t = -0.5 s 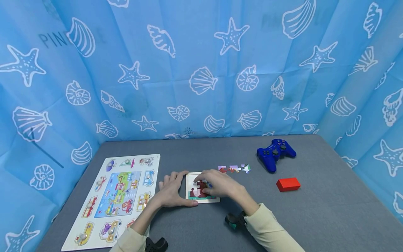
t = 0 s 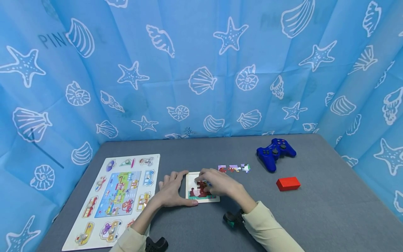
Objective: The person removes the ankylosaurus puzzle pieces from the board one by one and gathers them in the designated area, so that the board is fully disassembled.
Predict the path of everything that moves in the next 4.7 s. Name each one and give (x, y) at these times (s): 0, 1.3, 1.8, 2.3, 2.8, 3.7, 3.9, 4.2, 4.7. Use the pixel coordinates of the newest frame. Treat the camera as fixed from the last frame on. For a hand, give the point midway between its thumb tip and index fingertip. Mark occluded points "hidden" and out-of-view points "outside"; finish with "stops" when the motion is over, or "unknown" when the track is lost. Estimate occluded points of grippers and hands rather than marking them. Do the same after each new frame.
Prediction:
dark red jigsaw piece: (202, 186) (203, 186) (203, 186) (203, 186) (204, 184) (228, 180) (232, 180) (236, 180) (237, 180)
right hand: (204, 186) (202, 187) (203, 187) (203, 187) (204, 185) (230, 181) (234, 181) (237, 181) (241, 181)

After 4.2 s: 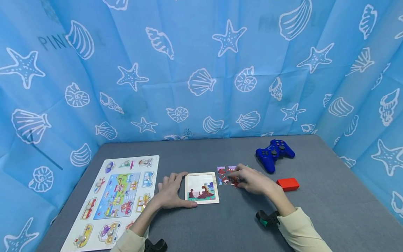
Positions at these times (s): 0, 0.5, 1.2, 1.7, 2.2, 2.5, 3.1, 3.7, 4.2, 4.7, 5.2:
blue and brown jigsaw piece: (210, 187) (210, 187) (210, 187) (210, 187) (210, 187) (210, 187) (210, 187) (209, 187) (210, 186) (215, 184) (229, 182)
right hand: (236, 182) (240, 182) (242, 182) (240, 179) (227, 178) (220, 182) (212, 187) (210, 189) (210, 189) (218, 184) (231, 182)

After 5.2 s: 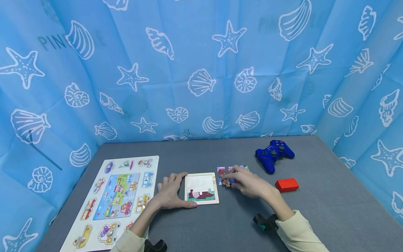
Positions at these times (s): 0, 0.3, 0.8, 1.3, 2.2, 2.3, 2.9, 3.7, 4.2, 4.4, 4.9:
blue and brown jigsaw piece: (229, 183) (237, 182) (247, 181) stops
right hand: (231, 182) (239, 182) (249, 181) (249, 179) (249, 180) (249, 180) (245, 177) (223, 179) (203, 187) (196, 191) (195, 197)

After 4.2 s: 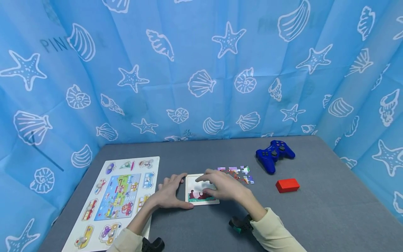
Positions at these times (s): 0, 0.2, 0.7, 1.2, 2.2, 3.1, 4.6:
green, pink and red corner jigsaw piece: (193, 196) (193, 196) (193, 196) (192, 196) (193, 196) (193, 193) (217, 189)
right hand: (204, 187) (197, 191) (196, 197) (195, 199) (194, 199) (192, 194) (218, 190)

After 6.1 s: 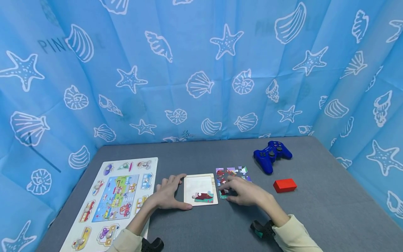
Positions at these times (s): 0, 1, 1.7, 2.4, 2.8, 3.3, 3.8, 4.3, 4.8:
right hand: (226, 196) (223, 194) (210, 195) (202, 201) (202, 201) (202, 200) stops

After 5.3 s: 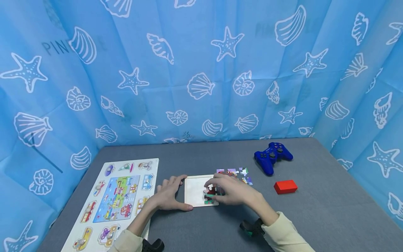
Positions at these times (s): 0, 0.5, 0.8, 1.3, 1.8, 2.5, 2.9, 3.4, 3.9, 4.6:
red and green edge jigsaw piece: (211, 192) (235, 191) (238, 192) (238, 192) (237, 193) hidden hidden hidden hidden hidden
right hand: (212, 193) (237, 193) (240, 196) (239, 196) (239, 196) (224, 191) (210, 199) stops

